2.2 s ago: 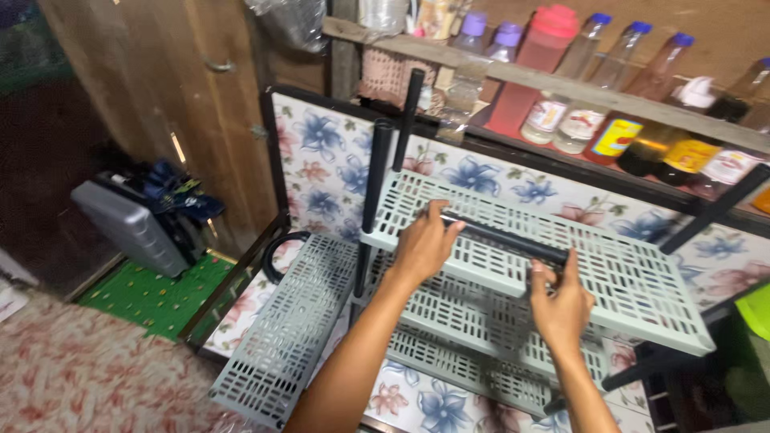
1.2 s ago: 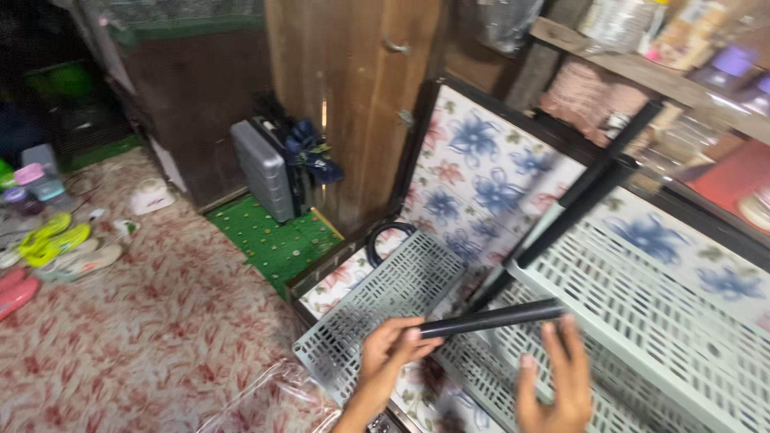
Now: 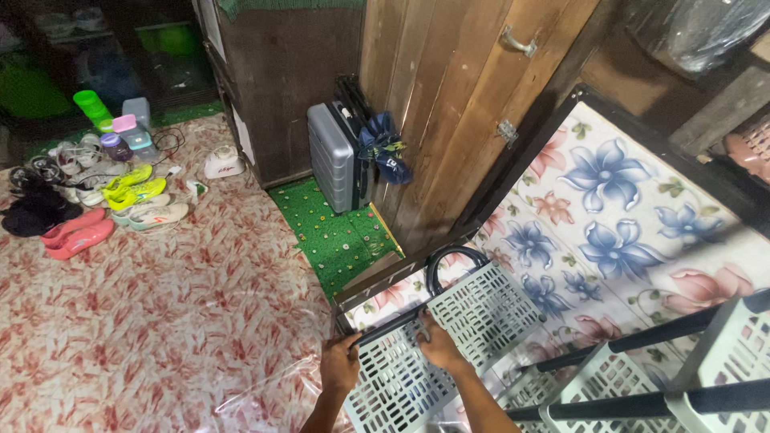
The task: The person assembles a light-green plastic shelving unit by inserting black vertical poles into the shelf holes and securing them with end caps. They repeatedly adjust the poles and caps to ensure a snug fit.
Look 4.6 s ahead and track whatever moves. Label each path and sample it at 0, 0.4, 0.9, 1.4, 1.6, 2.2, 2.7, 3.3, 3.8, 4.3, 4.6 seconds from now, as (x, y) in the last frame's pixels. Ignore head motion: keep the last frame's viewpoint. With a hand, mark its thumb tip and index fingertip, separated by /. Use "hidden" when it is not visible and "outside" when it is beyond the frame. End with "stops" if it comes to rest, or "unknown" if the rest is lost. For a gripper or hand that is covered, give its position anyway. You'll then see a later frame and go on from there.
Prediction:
left hand: (357, 346)/(361, 332) (365, 335)/(370, 324) (366, 334)/(371, 319) (370, 336)/(377, 323) (414, 338)/(418, 321) outside outside outside outside outside outside
right hand: (419, 331)/(421, 310) (411, 335)/(409, 306) (416, 338)/(416, 309) (434, 399)/(449, 363) outside/(494, 399) outside outside outside outside outside outside

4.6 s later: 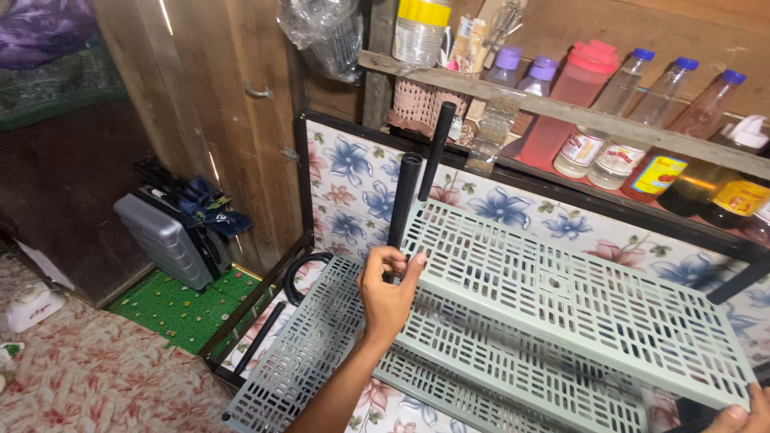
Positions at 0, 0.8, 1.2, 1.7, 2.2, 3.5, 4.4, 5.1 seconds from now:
left hand: (421, 257)/(403, 258) (379, 249)/(401, 236) (393, 252)/(402, 235) (401, 256)/(391, 230) (401, 253)/(394, 233) (411, 234)/(407, 225) (414, 233)/(403, 237) (411, 234)/(406, 233)
right hand: (749, 404)/(761, 380) (667, 365)/(689, 353) (458, 295)/(459, 274) (423, 234)/(405, 231) (444, 156)/(422, 151) (389, 147)/(394, 168) (394, 149)/(395, 171) (396, 160)/(430, 152)

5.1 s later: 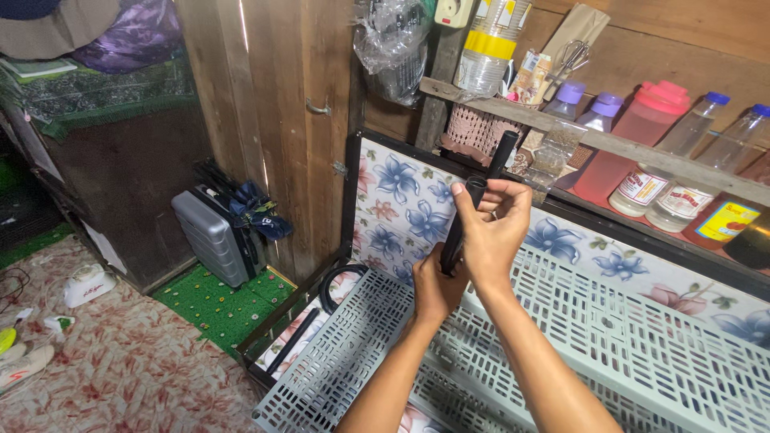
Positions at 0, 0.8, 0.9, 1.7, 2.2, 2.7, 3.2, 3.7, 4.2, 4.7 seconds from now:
right hand: (457, 187)/(492, 181) (459, 195)/(487, 185) (462, 195)/(485, 184) (470, 195)/(476, 182) (467, 194)/(488, 176) (456, 191)/(478, 180) stops

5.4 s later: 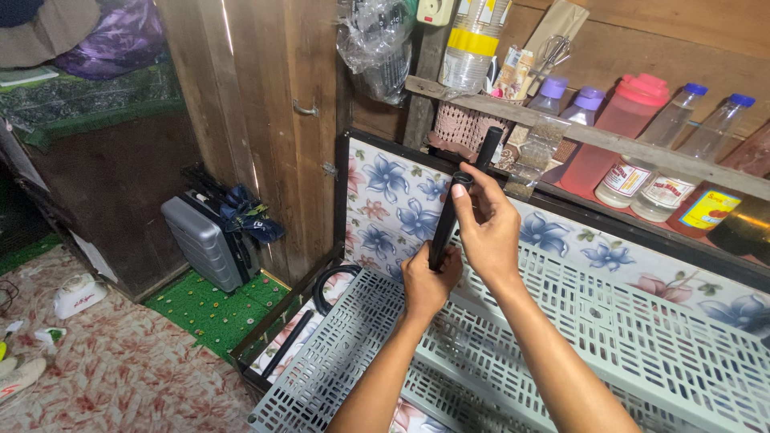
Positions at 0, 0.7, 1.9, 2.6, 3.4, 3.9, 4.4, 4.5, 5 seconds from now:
right hand: (454, 190)/(461, 165) (453, 195)/(467, 166) (434, 232)/(459, 223) (435, 243)/(449, 239) (439, 243)/(435, 239) (435, 242)/(446, 238) (433, 244)/(447, 238) (434, 243)/(442, 242) (433, 242)/(454, 232)

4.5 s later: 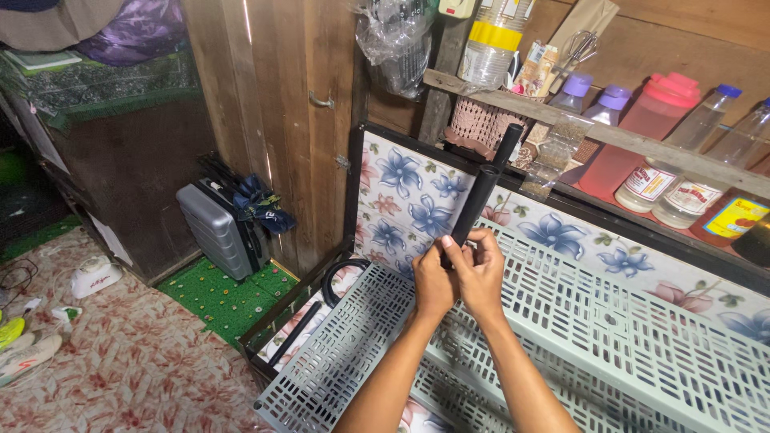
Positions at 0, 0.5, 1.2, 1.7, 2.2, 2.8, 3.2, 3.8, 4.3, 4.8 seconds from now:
right hand: (447, 240)/(456, 240) (446, 239)/(468, 231) (445, 242)/(461, 236) (447, 244)/(459, 231) (453, 239)/(447, 235) (445, 244)/(454, 229) (452, 239)/(450, 236) (449, 239)/(450, 236) (449, 241)/(452, 236) (451, 241)/(462, 233)

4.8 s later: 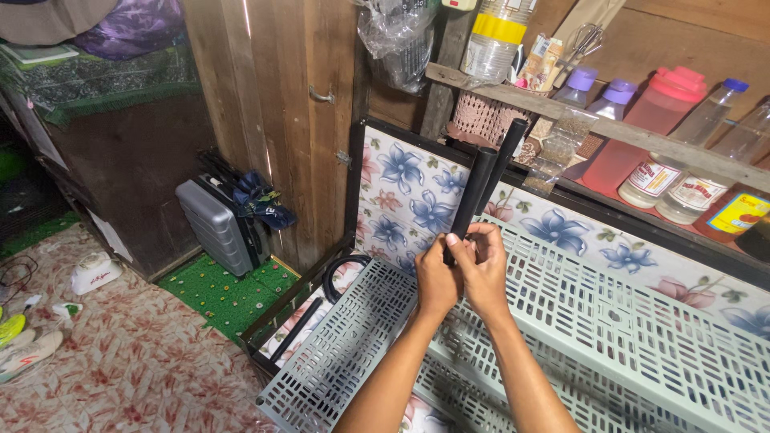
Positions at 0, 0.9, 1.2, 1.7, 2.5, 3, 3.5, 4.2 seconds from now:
black plastic pole: (468, 203) (480, 207) (441, 224) (321, 306) (308, 330) (294, 327) stops
left hand: (466, 246)/(459, 243) (470, 249)/(460, 233) (420, 258)/(413, 237) (307, 345)/(298, 330) (312, 365)/(295, 359) (319, 367)/(295, 351) (334, 361)/(309, 330) (459, 281)/(449, 251)
right hand: (452, 238)/(463, 230) (466, 234)/(507, 197) (450, 229)/(494, 181) (350, 279)/(359, 254) (334, 324)/(339, 305) (315, 344)/(314, 326) (310, 331)/(305, 309) (549, 350)/(530, 308)

